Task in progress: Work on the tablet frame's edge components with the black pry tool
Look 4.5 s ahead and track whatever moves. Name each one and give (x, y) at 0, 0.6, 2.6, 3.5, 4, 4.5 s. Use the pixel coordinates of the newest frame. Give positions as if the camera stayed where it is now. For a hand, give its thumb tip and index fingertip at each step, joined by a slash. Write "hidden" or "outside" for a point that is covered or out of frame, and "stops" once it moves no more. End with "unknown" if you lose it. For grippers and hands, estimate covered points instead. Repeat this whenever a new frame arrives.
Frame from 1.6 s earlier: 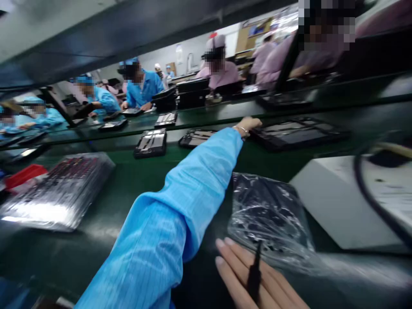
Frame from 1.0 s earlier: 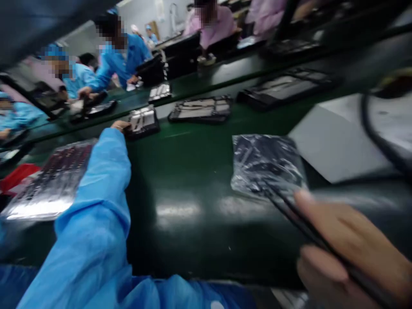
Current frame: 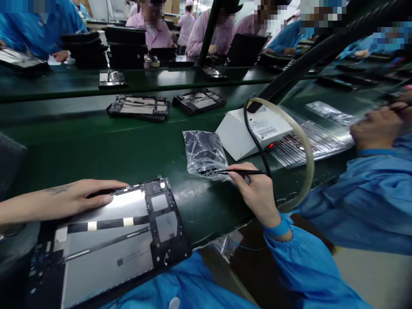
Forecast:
tablet frame with silver backplate: (109, 240) (111, 245) (137, 236) (131, 260) (128, 261) (122, 266)
black tweezers (pry tool): (241, 172) (235, 175) (229, 224) (132, 190) stops
left hand: (120, 179)/(119, 165) (102, 189)/(114, 185) (107, 205)/(114, 196) (106, 217)/(115, 211) stops
right hand: (229, 171)/(226, 169) (225, 174)/(223, 172) (198, 216)/(187, 209) (119, 197)/(124, 198) (118, 196)/(125, 197) (119, 193)/(127, 195)

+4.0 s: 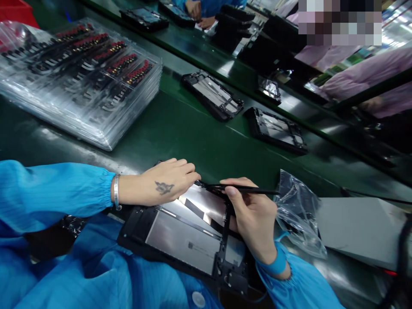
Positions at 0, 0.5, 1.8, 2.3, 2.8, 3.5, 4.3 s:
black tweezers (pry tool): (243, 188) (245, 187) hidden (207, 203) (228, 183) (223, 193) (197, 197)
thin black flex cable: hidden hidden hidden hidden (213, 155) (213, 167) (178, 206)
left hand: (187, 183)/(191, 183) (188, 184)/(191, 184) (116, 48)/(113, 39) (192, 145)/(189, 137) (190, 212)/(198, 204) (205, 184)/(192, 182) unknown

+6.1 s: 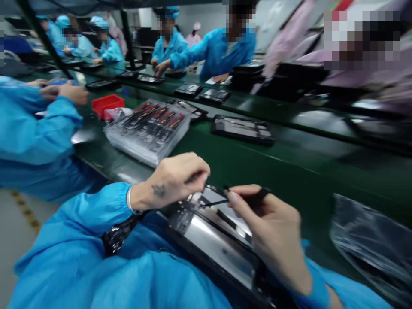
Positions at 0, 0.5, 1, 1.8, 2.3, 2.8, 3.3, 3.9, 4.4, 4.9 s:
black tweezers (pry tool): (256, 198) (252, 195) (249, 193) (257, 184) (285, 214) (281, 228) stops
thin black flex cable: (216, 201) (214, 202) (213, 202) (232, 170) (239, 193) (246, 209) (246, 211) (245, 211) (247, 212) (248, 213)
left hand: (199, 169)/(200, 173) (123, 190)/(127, 188) (138, 193)/(145, 188) (237, 165)/(232, 170) (213, 186)/(212, 186) (221, 195)/(212, 197) (225, 211)/(233, 207) (225, 206)/(227, 206) (228, 204)/(229, 204) (228, 218)/(233, 205)

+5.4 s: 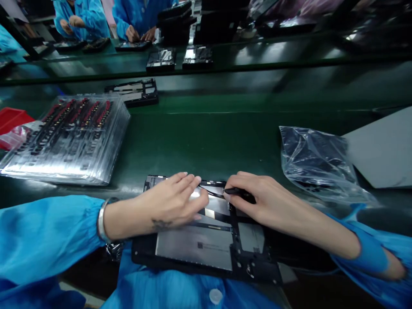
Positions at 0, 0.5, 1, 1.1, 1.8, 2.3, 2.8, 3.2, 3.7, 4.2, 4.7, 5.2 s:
tablet frame with silver backplate: (202, 229) (202, 229) (202, 229) (202, 229) (202, 229) (202, 229) (195, 224) (193, 214) (212, 199) hidden (253, 192) (241, 192)
black tweezers (pry tool): (239, 193) (245, 189) (239, 191) (239, 191) (236, 191) (233, 187) outside (192, 292) (251, 283) hidden (358, 232) (322, 214)
thin black flex cable: (211, 191) (212, 190) (211, 192) (211, 191) (211, 191) (212, 188) (210, 190) (207, 193) (224, 167) hidden hidden hidden
left hand: (200, 212)/(201, 191) (189, 197)/(203, 187) (187, 201)/(201, 189) (188, 200)/(201, 189) (187, 197)/(201, 188) (190, 196)/(204, 187) (204, 188)/(216, 186) (199, 174)/(195, 178) (216, 163)/(214, 154) (221, 190)/(200, 180) (194, 169)/(179, 188) (195, 163)/(180, 181)
right hand: (226, 191)/(226, 197) (226, 188)/(230, 195) (227, 190)/(232, 197) (227, 189)/(233, 197) (227, 190)/(232, 196) (225, 187)/(227, 188) outside/(191, 281) (181, 292)/(165, 255) (224, 262)/(198, 281) (390, 218)/outside (297, 196)/(302, 166) (272, 191)/(269, 164)

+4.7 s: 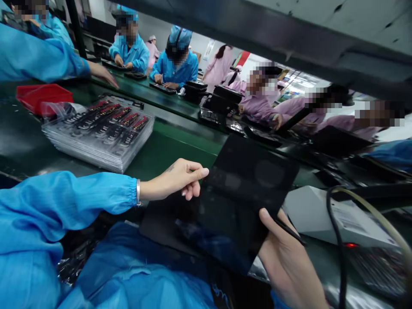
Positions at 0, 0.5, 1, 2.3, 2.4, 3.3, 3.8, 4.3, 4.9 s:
tablet frame with silver backplate: (238, 202) (228, 205) (230, 207) (224, 212) (208, 210) (188, 233) (189, 235) (189, 237) (193, 238)
black tweezers (pry tool): (286, 228) (272, 223) (275, 229) (256, 237) (254, 237) (228, 190) (224, 195) stops
thin black flex cable: hidden hidden hidden hidden (211, 183) (201, 202) stops
left hand: (218, 170)/(198, 183) (209, 172)/(193, 183) (205, 174)/(193, 184) (215, 183)/(212, 171) (201, 182)/(204, 170) (186, 191)/(184, 192) (186, 190)/(185, 193) (186, 191)/(184, 193) (181, 194)/(187, 198)
right hand: (262, 205)/(265, 193) (249, 204)/(247, 191) (251, 208)/(251, 194) unknown

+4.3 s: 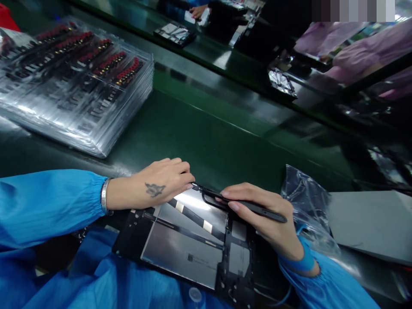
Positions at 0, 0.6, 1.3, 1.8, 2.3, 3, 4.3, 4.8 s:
tablet frame with silver backplate: (190, 240) (191, 244) (195, 240) (205, 240) (196, 211) (227, 217) (263, 205) (258, 208)
black tweezers (pry tool): (248, 206) (249, 205) (274, 203) (290, 195) (380, 211) hidden (355, 224) (348, 221)
thin black flex cable: (212, 203) (212, 205) (212, 202) (211, 200) (216, 181) hidden hidden hidden
left hand: (191, 185)/(188, 185) (184, 188)/(191, 193) (189, 188)/(205, 189) (202, 192)/(210, 183) (212, 174)/(200, 173) (245, 154)/(239, 143) (228, 155)/(209, 174) (230, 158)/(210, 176)
right hand: (228, 200)/(223, 199) (232, 201)/(226, 197) (247, 193)/(243, 190) (274, 188)/(260, 175) (348, 190)/(316, 181) (346, 303)/(321, 299) (315, 195)/(305, 182) (312, 196)/(303, 184)

